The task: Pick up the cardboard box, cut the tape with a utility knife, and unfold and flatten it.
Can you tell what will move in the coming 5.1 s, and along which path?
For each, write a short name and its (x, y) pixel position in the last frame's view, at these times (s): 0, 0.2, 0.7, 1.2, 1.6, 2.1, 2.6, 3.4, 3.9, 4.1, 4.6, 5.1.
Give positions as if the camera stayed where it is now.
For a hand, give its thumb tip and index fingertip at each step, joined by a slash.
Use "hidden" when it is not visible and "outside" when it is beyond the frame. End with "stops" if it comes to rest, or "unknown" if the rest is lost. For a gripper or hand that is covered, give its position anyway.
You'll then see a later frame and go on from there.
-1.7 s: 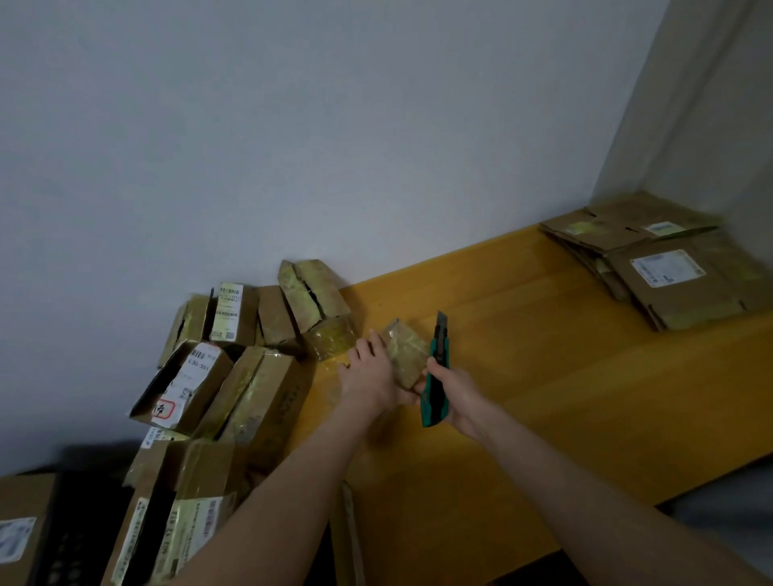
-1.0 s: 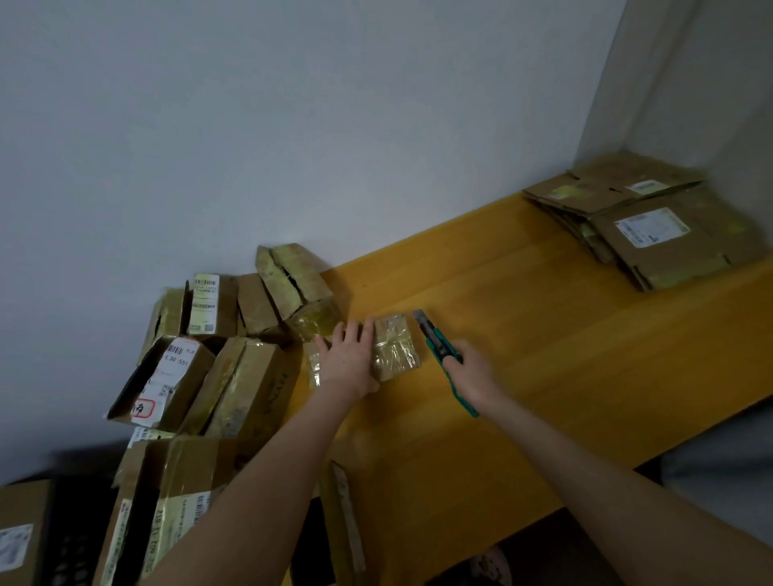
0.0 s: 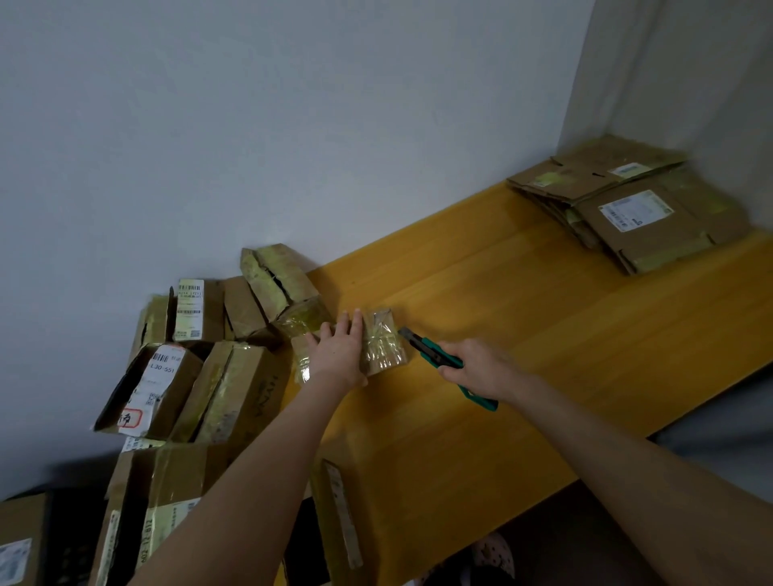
green utility knife: (447, 365) (453, 378) (437, 356) (375, 329) (364, 332) (383, 379) (379, 383) (324, 387) (346, 418) (354, 431) (374, 390) (363, 332)
left hand: (365, 382)/(355, 305) (365, 381)/(355, 306) (391, 361)/(345, 300) (353, 332)/(342, 327) (362, 320)/(340, 293) (358, 318)/(348, 289) (351, 319)/(345, 289) (352, 324)/(339, 294) (345, 323)/(335, 294) (339, 322)/(326, 296) (337, 321)/(315, 301) (345, 367)/(303, 351)
right hand: (437, 365)/(433, 340) (440, 377)/(437, 351) (433, 333)/(430, 351) (402, 304)/(392, 317) (395, 305)/(392, 316) (401, 347)/(400, 345) (403, 350)/(403, 332) (385, 358)/(378, 318) (395, 395)/(389, 370) (397, 410)/(389, 373) (408, 362)/(409, 366) (397, 316)/(396, 317)

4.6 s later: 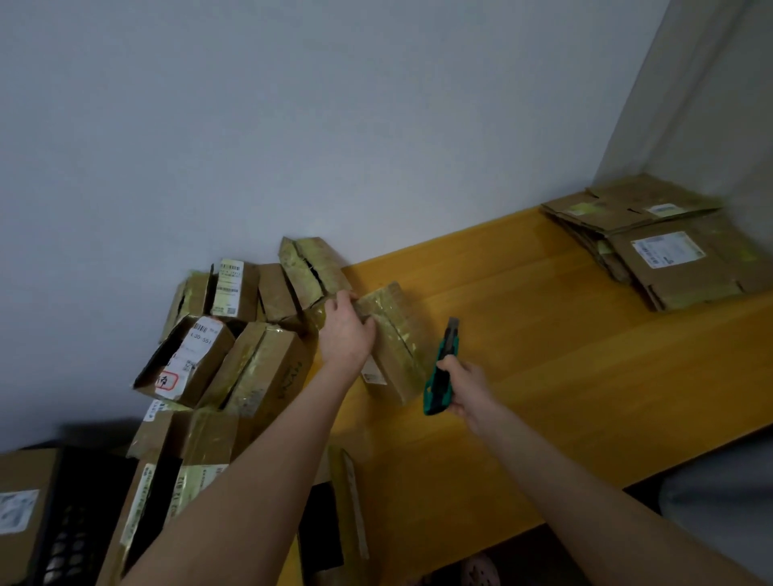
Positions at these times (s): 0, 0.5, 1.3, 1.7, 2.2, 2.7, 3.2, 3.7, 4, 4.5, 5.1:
small taped cardboard box with white label: (391, 343) (387, 351) (400, 354) (401, 356) (403, 355) (397, 357) (395, 379) (397, 380) (397, 379) (403, 335) (421, 335)
green utility knife: (443, 369) (437, 319) (488, 361) (488, 373) (489, 383) (488, 374) (453, 394) stops
left hand: (373, 315)/(354, 294) (374, 361)/(335, 340) (406, 385)/(393, 316) (408, 384)/(394, 317) (411, 384)/(395, 315) (424, 360)/(380, 314) (397, 372)/(359, 332) (392, 375)/(359, 347) (378, 361)/(373, 375) (368, 323)/(379, 337) (395, 331)/(398, 333)
right hand: (437, 363)/(437, 368) (432, 318)/(430, 319) (471, 362)/(463, 341) (470, 374)/(456, 354) (476, 387)/(465, 377) (474, 371)/(470, 365) (422, 348)/(426, 369) (402, 374)/(413, 378) (407, 369)/(416, 374) (412, 320)/(421, 325) (434, 345)/(437, 343)

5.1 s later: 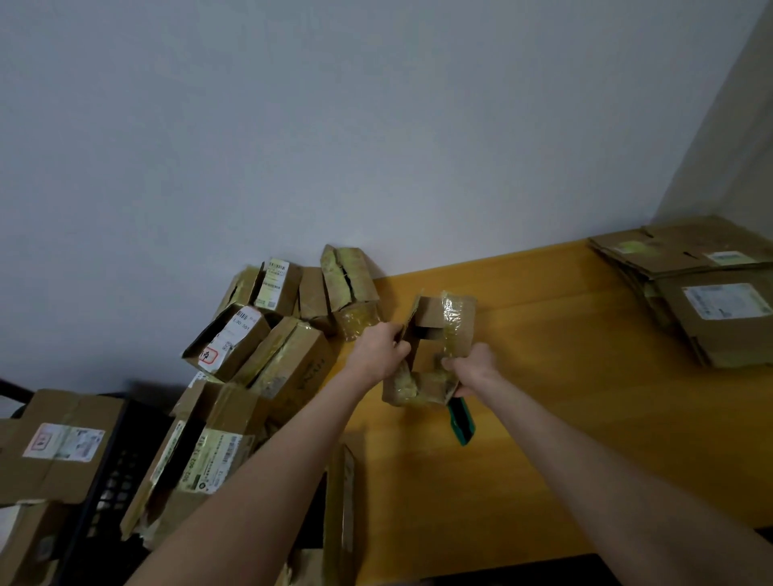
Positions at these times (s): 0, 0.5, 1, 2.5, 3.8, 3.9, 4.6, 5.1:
small taped cardboard box with white label: (430, 350) (432, 330) (428, 334) (401, 338) (385, 355) stops
green utility knife: (460, 417) (460, 417) (460, 417) (461, 383) (450, 386) (451, 395) (449, 404) (464, 373)
left hand: (403, 342)/(407, 345) (400, 353)/(386, 356) (415, 357)/(395, 315) (392, 348)/(401, 349) (380, 356)/(389, 357) (382, 356)/(390, 357) (382, 359)/(391, 363) (374, 361)/(382, 363)
right hand: (443, 362)/(446, 361) (443, 347)/(444, 351) (440, 348)/(441, 352) (462, 393)/(461, 363) (450, 392)/(447, 362) (451, 397)/(445, 369) (445, 403)/(435, 378) (457, 368)/(461, 363)

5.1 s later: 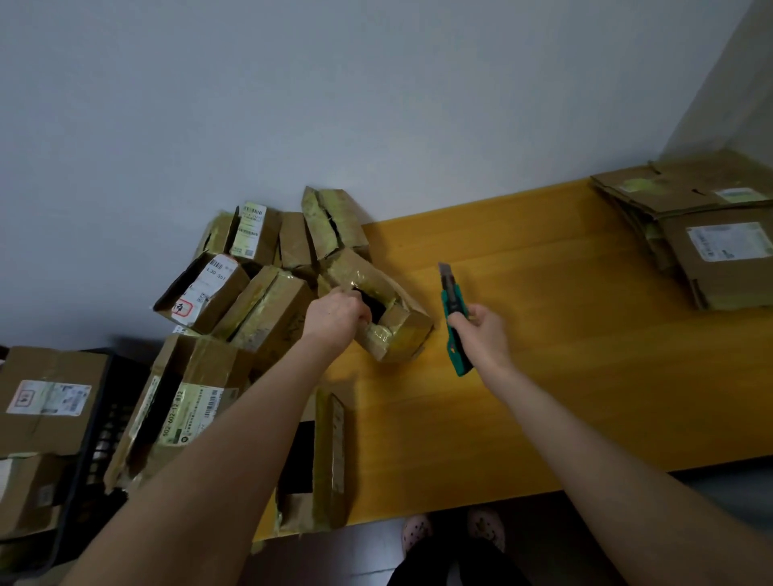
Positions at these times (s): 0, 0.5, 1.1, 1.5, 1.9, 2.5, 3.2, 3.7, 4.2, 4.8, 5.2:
small taped cardboard box with white label: (377, 307) (374, 312) (390, 300) (407, 281) (431, 272) (415, 262) (414, 283) (401, 262) (410, 265) (424, 283) (415, 288)
green utility knife: (455, 320) (455, 378) (463, 377) stops
left hand: (361, 310)/(369, 312) (360, 324)/(335, 292) (356, 305)/(357, 307) (364, 274)/(366, 287) (390, 259)/(387, 275) (350, 255)/(354, 267) (382, 250)/(391, 256) (374, 276)/(320, 259) (333, 252)/(345, 259) (373, 249)/(359, 227) (380, 251)/(362, 223)
right hand: (448, 316)/(452, 310) (437, 325)/(445, 327) (392, 303)/(404, 301) (426, 297)/(436, 298) (437, 286)/(445, 294) (448, 289)/(441, 282) (435, 284)/(477, 235) (463, 249)/(469, 279) (490, 255)/(476, 265) (459, 297)/(472, 268) (493, 240)/(475, 255)

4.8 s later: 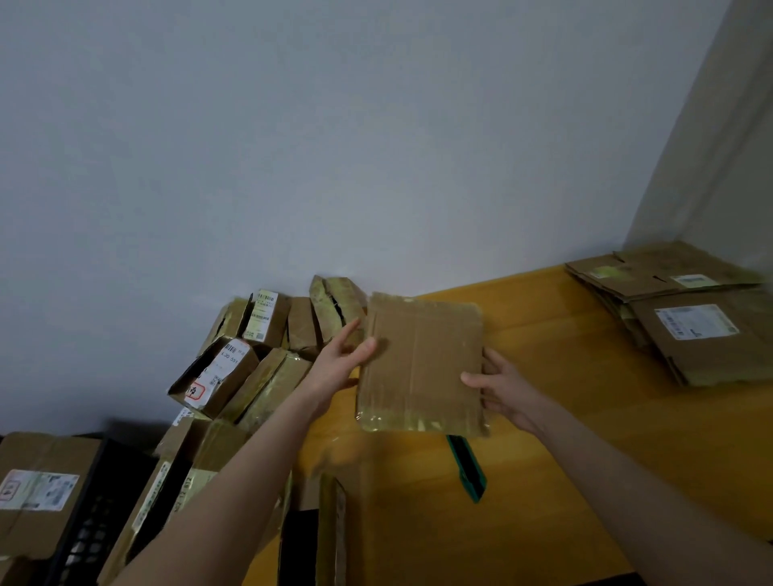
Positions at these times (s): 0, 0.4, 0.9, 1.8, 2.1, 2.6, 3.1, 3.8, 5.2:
small taped cardboard box with white label: (423, 365) (415, 370) (424, 368) (411, 367) (420, 355) (422, 364) (360, 410) (428, 425) (410, 431)
left hand: (378, 337)/(364, 316) (384, 338)/(367, 313) (378, 363)/(389, 356) (376, 374)/(358, 369) (347, 339)/(360, 344) (361, 367)/(348, 357) (325, 392)/(306, 380) (403, 418)/(380, 385) (397, 425)/(366, 396)
right hand: (456, 378)/(466, 350) (481, 327)/(468, 338) (445, 353)/(456, 358) (469, 342)/(463, 341) (488, 341)/(477, 343) (478, 372)/(481, 367) (446, 395)/(452, 388) (435, 422)/(438, 387) (446, 441)/(450, 399)

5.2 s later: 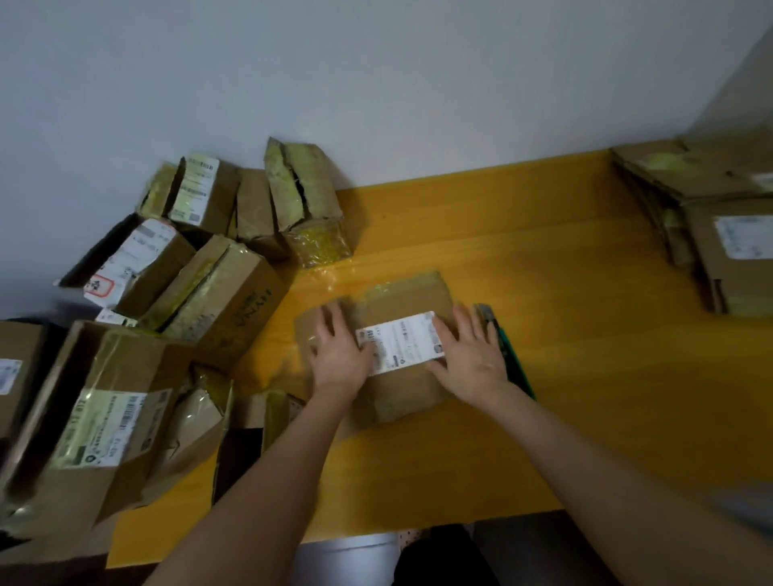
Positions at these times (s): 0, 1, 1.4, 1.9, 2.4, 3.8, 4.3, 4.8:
small taped cardboard box with white label: (380, 350) (398, 346) (411, 245) (554, 197) (665, 235) (707, 207) stops
yellow-taped cardboard box with split top: (307, 201) (307, 201) (307, 201) (307, 201) (307, 201) (309, 195) (360, 239) (388, 260)
left hand: (369, 337)/(334, 302) (335, 351)/(328, 350) (325, 213)/(312, 197) (566, 181)/(556, 152) outside/(750, 169) (308, 212)/(269, 185) (370, 267)/(319, 230) (362, 259)/(349, 264)
right hand: (424, 359)/(435, 311) (419, 400)/(427, 345) (480, 284)/(546, 243) (740, 195)/outside outside (320, 243)/(348, 200) (381, 263)/(370, 259) (432, 260)/(451, 258)

